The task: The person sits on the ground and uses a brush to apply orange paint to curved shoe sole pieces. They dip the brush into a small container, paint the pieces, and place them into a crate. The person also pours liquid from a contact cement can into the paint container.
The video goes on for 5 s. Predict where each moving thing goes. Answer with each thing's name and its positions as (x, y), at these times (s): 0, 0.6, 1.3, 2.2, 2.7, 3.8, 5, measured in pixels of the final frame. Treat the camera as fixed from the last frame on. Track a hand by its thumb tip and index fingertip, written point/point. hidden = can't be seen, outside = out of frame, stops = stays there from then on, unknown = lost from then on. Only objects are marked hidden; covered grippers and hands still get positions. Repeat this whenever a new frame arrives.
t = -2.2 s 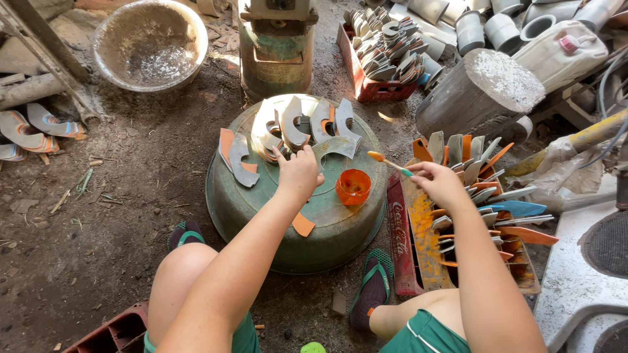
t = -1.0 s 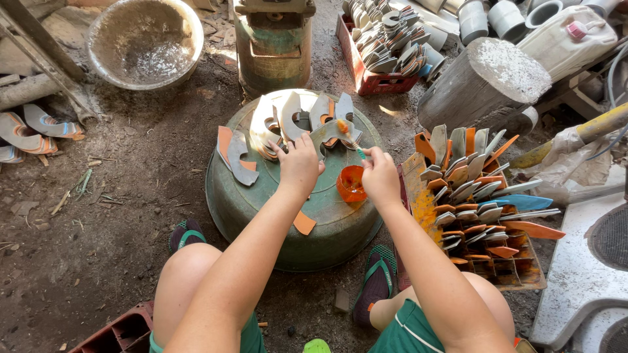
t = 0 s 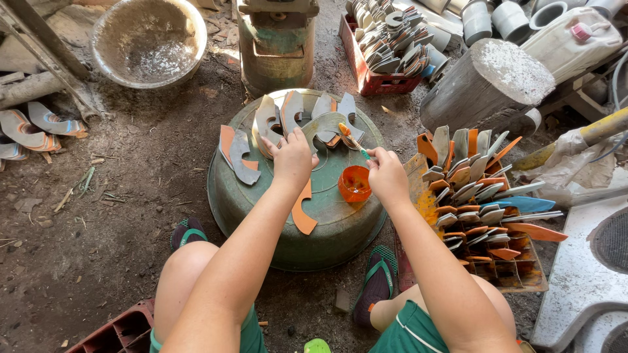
small brush with green and white handle: (355, 143) (341, 145) (350, 142) (364, 170) (379, 186) (373, 176) (367, 168)
gray curved sole piece: (327, 123) (333, 129) (330, 126) (320, 197) (334, 201) (343, 211) (337, 205)
left hand: (314, 159)/(292, 130) (312, 162)/(298, 129) (313, 163)/(295, 132) (306, 198)/(331, 204) (316, 202)/(345, 211) (326, 210)/(354, 223) (318, 206)/(348, 215)
right hand: (369, 160)/(369, 153) (359, 161)/(354, 151) (365, 160)/(364, 153) (386, 171)/(384, 172) (399, 187)/(391, 181) (400, 172)/(387, 169) (392, 168)/(380, 164)

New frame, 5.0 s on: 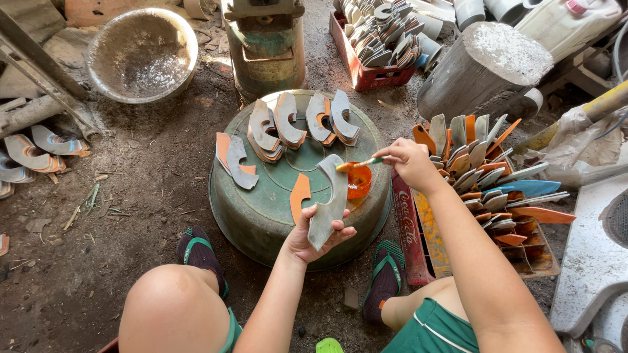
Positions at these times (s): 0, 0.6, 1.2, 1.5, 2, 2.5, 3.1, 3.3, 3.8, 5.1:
small brush with green and white handle: (361, 164) (366, 159) (371, 158) (384, 163) (374, 172) (375, 156) (346, 172) (347, 169) (354, 192) (378, 177)
gray curved sole piece: (334, 203) (331, 201) (323, 200) (331, 202) (339, 206) (340, 206) (333, 202) (332, 202) (327, 205) (326, 165)
left hand: (314, 206)/(346, 213) (312, 205)/(342, 213) (305, 204)/(336, 209) (311, 204)/(343, 210) (322, 208)/(351, 218) (319, 207)/(350, 217) (315, 202)/(345, 209) (314, 202)/(344, 210) (310, 205)/(341, 215) (333, 189)/(326, 182)
right hand: (387, 162)/(374, 159) (391, 159)/(382, 160) (393, 159)/(391, 160) (405, 169)/(398, 163) (399, 169)/(388, 167) (394, 158)/(387, 150) (375, 171)/(366, 165) (377, 171)/(367, 165) (382, 182)/(370, 179) (380, 154)/(388, 148)

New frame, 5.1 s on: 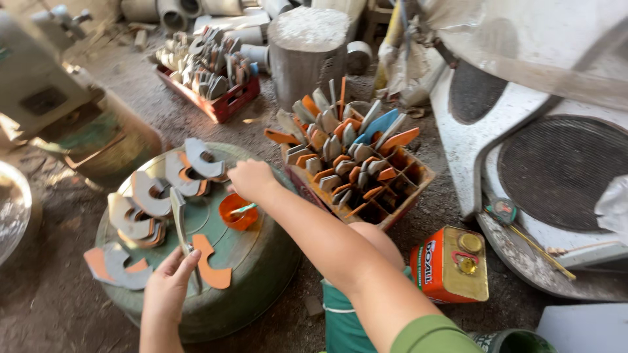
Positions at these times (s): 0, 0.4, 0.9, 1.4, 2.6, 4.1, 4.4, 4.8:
gray curved sole piece: (182, 233) (305, 154) (390, 169) (393, 197) (407, 171) stops
left hand: (198, 251)/(196, 245) (301, 186)/(291, 147) (402, 143)/(421, 131) (415, 148)/(436, 154) (396, 138)/(425, 130) (363, 127)/(366, 113) (297, 131)/(299, 113) (210, 161)/(200, 146)
right hand: (230, 190)/(236, 180) (438, 129)/(437, 123) (446, 153)/(443, 149) (417, 136)/(405, 135) (434, 137)/(430, 136) (417, 142)/(425, 143) (422, 145)/(429, 145) unknown

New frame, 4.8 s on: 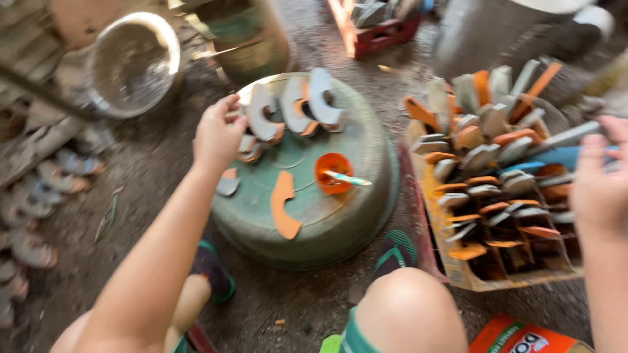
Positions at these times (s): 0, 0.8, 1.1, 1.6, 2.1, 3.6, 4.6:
small brush with green and white handle: (343, 178) (343, 178) (343, 178) (215, 199) (211, 200) (221, 209) (167, 208)
orange curved sole piece: (281, 206) (281, 206) (281, 206) (154, 232) (163, 207) (169, 227) (114, 232)
left hand: (246, 120)/(238, 100) (224, 237)/(198, 231) (233, 235)/(207, 235) (218, 230)/(210, 229) (254, 208)/(208, 203) (227, 218)/(209, 209) (189, 218)/(194, 202)

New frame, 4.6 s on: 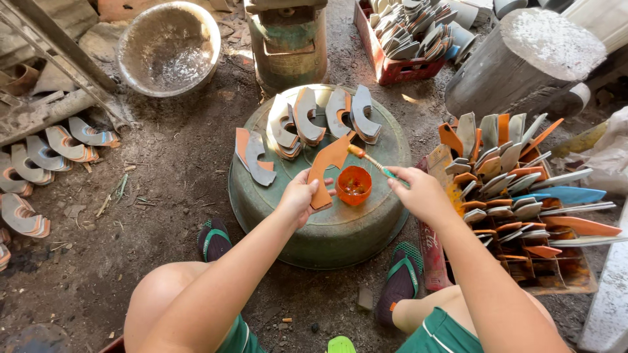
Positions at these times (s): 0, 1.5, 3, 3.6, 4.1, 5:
small brush with green and white handle: (375, 163) (356, 166) (354, 163) (356, 156) (369, 152) (356, 156)
orange curved sole piece: (323, 165) (323, 158) (324, 152) (328, 154) (329, 158) (325, 148)
left hand: (315, 180)/(320, 168) (318, 173)/(323, 162) (321, 172)/(324, 159) (324, 174)/(327, 160) (323, 174)/(326, 161) (317, 166)/(322, 155)
right hand: (392, 184)/(389, 171) (383, 180)/(377, 166) (378, 179)/(371, 165) (380, 175)/(374, 161) (379, 173)/(376, 158) (369, 173)/(366, 157)

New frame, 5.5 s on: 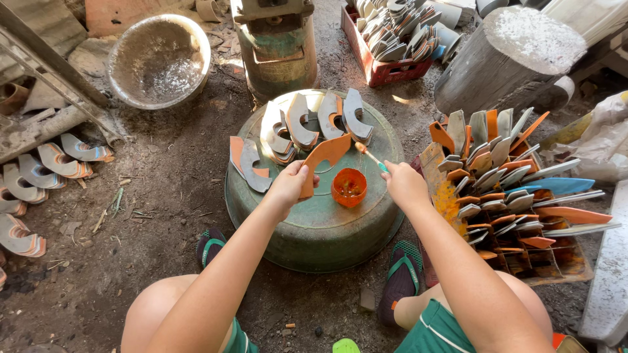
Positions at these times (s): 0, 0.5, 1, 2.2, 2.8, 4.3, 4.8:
small brush with green and white handle: (373, 158) (351, 188) (372, 176) (366, 162) (356, 168) (352, 176) (337, 182)
orange curved sole piece: (318, 158) (328, 173) (321, 162) (339, 162) (339, 158) (333, 159) (325, 152)
left hand: (305, 168)/(313, 164) (313, 197)/(314, 171) (303, 196)/(307, 171) (310, 190)/(322, 173) (312, 189)/(324, 168) (313, 186)/(316, 155) (313, 185)/(294, 140)
right hand: (381, 173)/(384, 163) (366, 184)/(365, 182) (390, 183)/(395, 179) (384, 178)/(387, 173) (371, 181)/(373, 173) (372, 185)/(373, 176) (361, 192)/(360, 185)

